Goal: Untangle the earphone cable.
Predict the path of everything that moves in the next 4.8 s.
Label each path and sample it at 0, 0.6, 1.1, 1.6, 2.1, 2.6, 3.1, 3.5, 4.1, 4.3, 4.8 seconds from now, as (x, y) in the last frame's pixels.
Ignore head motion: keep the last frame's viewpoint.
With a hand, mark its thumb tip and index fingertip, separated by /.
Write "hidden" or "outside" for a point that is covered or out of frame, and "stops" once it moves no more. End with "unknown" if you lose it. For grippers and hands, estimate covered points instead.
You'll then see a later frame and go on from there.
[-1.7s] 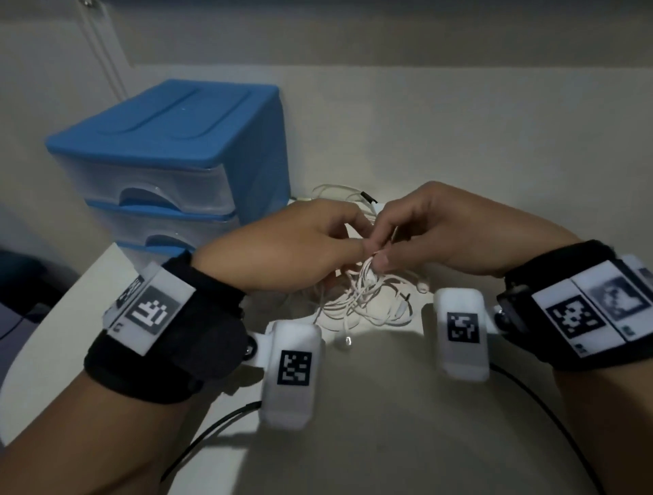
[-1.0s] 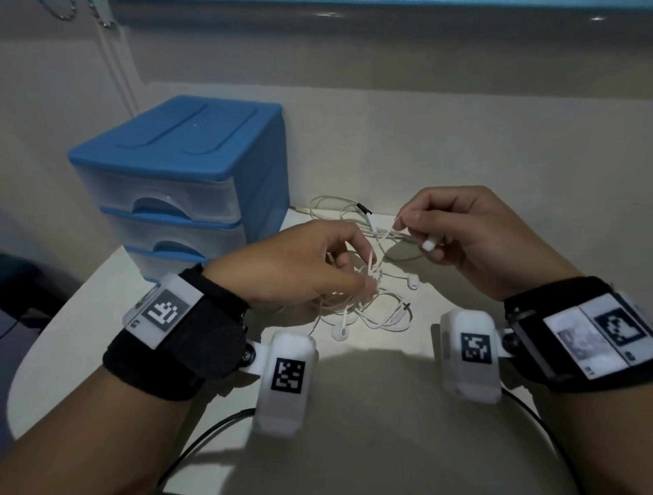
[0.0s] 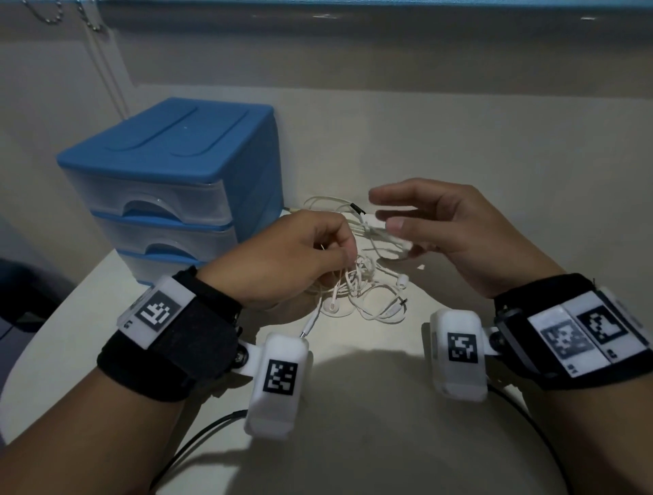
tangled white earphones: (362, 284) (362, 276) (370, 276) (367, 268) (359, 266) (356, 280) (368, 279) (372, 275) (368, 268) (369, 267) (374, 265)
left hand: (348, 258)/(349, 264) (353, 237)/(351, 245) (360, 269)/(368, 259) (358, 258)/(368, 257) (338, 250)/(366, 246) (344, 240)/(365, 258) (369, 255)/(365, 267) (360, 248)/(359, 256) (361, 233)/(361, 238) (361, 239)/(362, 241) (363, 253)/(354, 265)
right hand: (385, 228)/(374, 202) (372, 265)/(380, 264) (396, 218)/(392, 239) (430, 196)/(423, 206) (414, 200)/(401, 211) (397, 229)/(384, 240) (435, 233)/(424, 243) (404, 217)/(392, 214) (375, 232)/(379, 255) (374, 237)/(377, 249) (389, 209)/(393, 219)

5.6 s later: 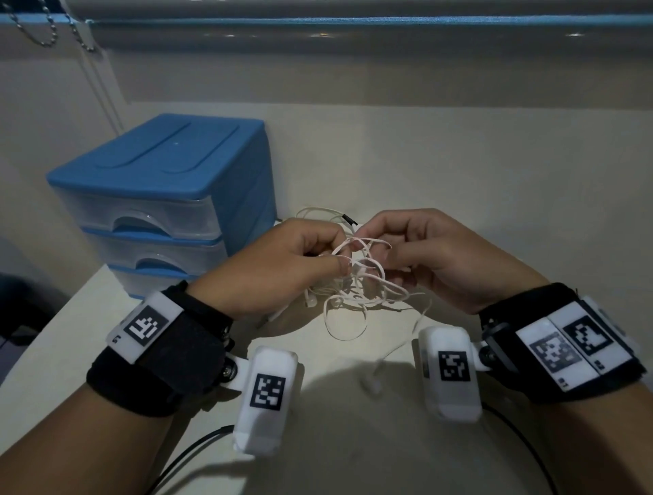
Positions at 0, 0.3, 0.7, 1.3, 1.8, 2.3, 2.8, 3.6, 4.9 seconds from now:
tangled white earphones: (361, 278) (361, 276) (351, 285) (350, 290) (350, 289) (350, 285) (344, 283) (343, 284) (349, 284)
left hand: (351, 260)/(346, 271) (359, 260)/(340, 276) (341, 273)/(313, 278) (345, 274)/(325, 284) (349, 268)/(340, 281) (345, 243)/(351, 257) (347, 231)/(348, 240) (349, 232)/(344, 243) (350, 212)/(353, 217)
right hand: (375, 261)/(355, 248) (373, 248)/(355, 236) (420, 202)/(413, 162) (397, 204)/(405, 180) (415, 187)/(415, 160) (437, 189)/(424, 183) (373, 227)/(371, 236) (364, 239)/(372, 226) (375, 241)/(366, 236)

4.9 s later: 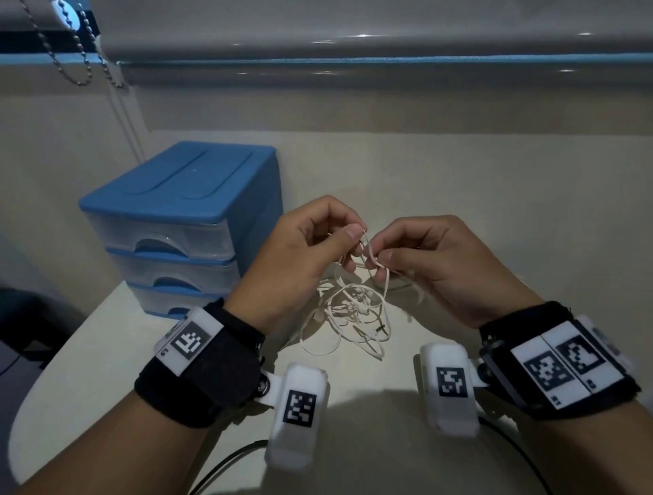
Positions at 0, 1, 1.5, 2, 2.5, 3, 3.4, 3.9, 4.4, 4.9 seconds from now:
tangled white earphones: (355, 302) (344, 303) (348, 307) (350, 309) (358, 312) (357, 314) (351, 310) (332, 305) (331, 298) (330, 299)
left hand: (356, 233)/(358, 237) (357, 251)/(356, 255) (352, 250)/(367, 246) (332, 255)/(364, 229) (353, 281)/(361, 227) (356, 306)/(373, 245) (357, 278)/(356, 232) (350, 260)/(364, 264) (342, 253)/(356, 249) (334, 253)/(343, 249)
right hand: (380, 260)/(371, 256) (440, 140)/(430, 150) (384, 222)/(388, 252) (379, 249)/(382, 258) (377, 238)/(370, 240) (393, 252)/(376, 260) (362, 292)/(362, 290) (381, 277)/(371, 250) (386, 179)/(402, 199) (403, 165)/(399, 194)

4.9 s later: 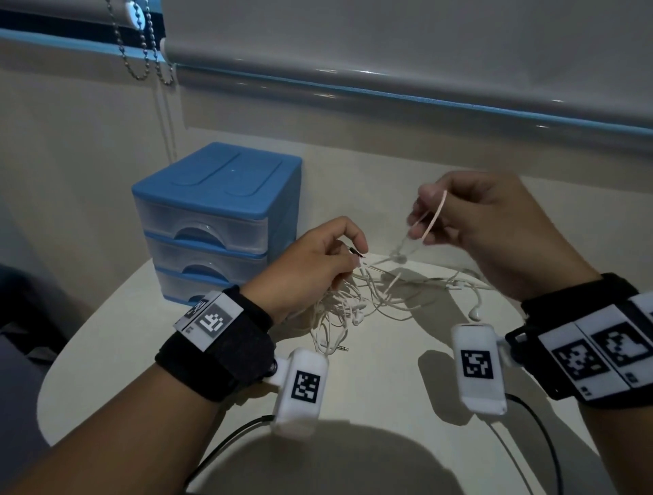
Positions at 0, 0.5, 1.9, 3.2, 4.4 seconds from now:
tangled white earphones: (347, 300) (346, 297) (350, 308) (368, 303) (368, 308)
left hand: (353, 259)/(360, 256) (350, 253)/(360, 248) (351, 228)/(369, 242) (363, 281)/(374, 261) (376, 260)/(372, 267)
right hand: (426, 189)/(420, 213) (404, 226)/(433, 248) (355, 293)/(359, 307) (380, 275)/(378, 273) (398, 246)/(404, 251)

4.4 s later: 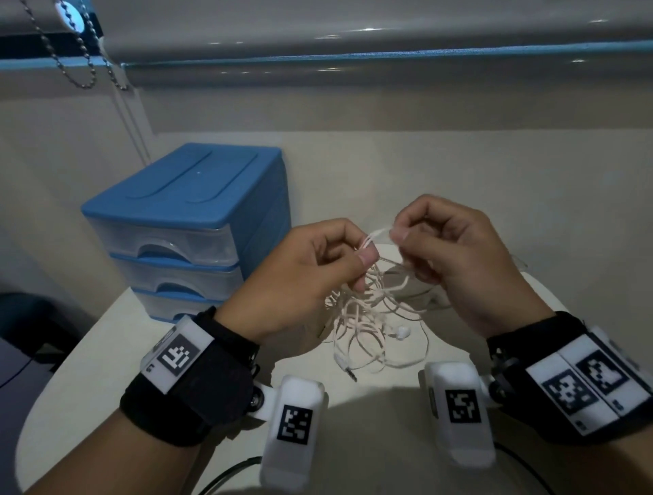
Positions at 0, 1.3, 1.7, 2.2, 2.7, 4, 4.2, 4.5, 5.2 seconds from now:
tangled white earphones: (367, 311) (348, 304) (354, 304) (365, 289) (358, 288) (362, 282) (360, 282) (362, 283) (371, 276)
left hand: (370, 255)/(368, 263) (365, 245)/(376, 262) (372, 263)/(374, 274) (365, 293)/(366, 255) (356, 256)/(359, 254) (361, 258)/(360, 254) (363, 255)/(359, 251) (359, 257)/(352, 251) (351, 256)/(363, 251)
right hand: (395, 236)/(402, 241) (438, 229)/(416, 178) (406, 207)/(410, 247) (429, 194)/(414, 218) (420, 208)/(403, 223) (420, 216)/(421, 226) (410, 228)/(393, 234) (422, 227)/(385, 272) (396, 231)/(403, 255)

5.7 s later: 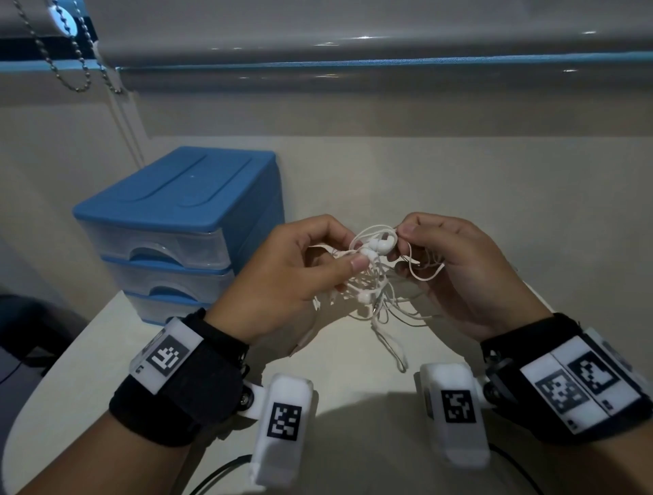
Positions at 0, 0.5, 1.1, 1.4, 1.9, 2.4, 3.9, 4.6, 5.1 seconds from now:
tangled white earphones: (371, 274) (359, 274) (352, 278) (362, 285) (357, 280) (361, 286) (350, 295) (368, 300) (342, 280)
left hand: (364, 260)/(359, 255) (348, 261)/(346, 258) (343, 247)/(347, 255) (350, 269)/(360, 282) (339, 242)/(325, 279) (352, 255)/(350, 279) (358, 264)/(348, 259) (365, 329)/(363, 306) (329, 251)/(324, 250)
right hand: (398, 230)/(405, 254) (404, 226)/(400, 253) (415, 219)/(415, 245) (385, 240)/(385, 261) (414, 216)/(410, 235) (398, 231)/(393, 248) (392, 223)/(385, 238) (457, 201)/(461, 202) (397, 295)/(397, 293)

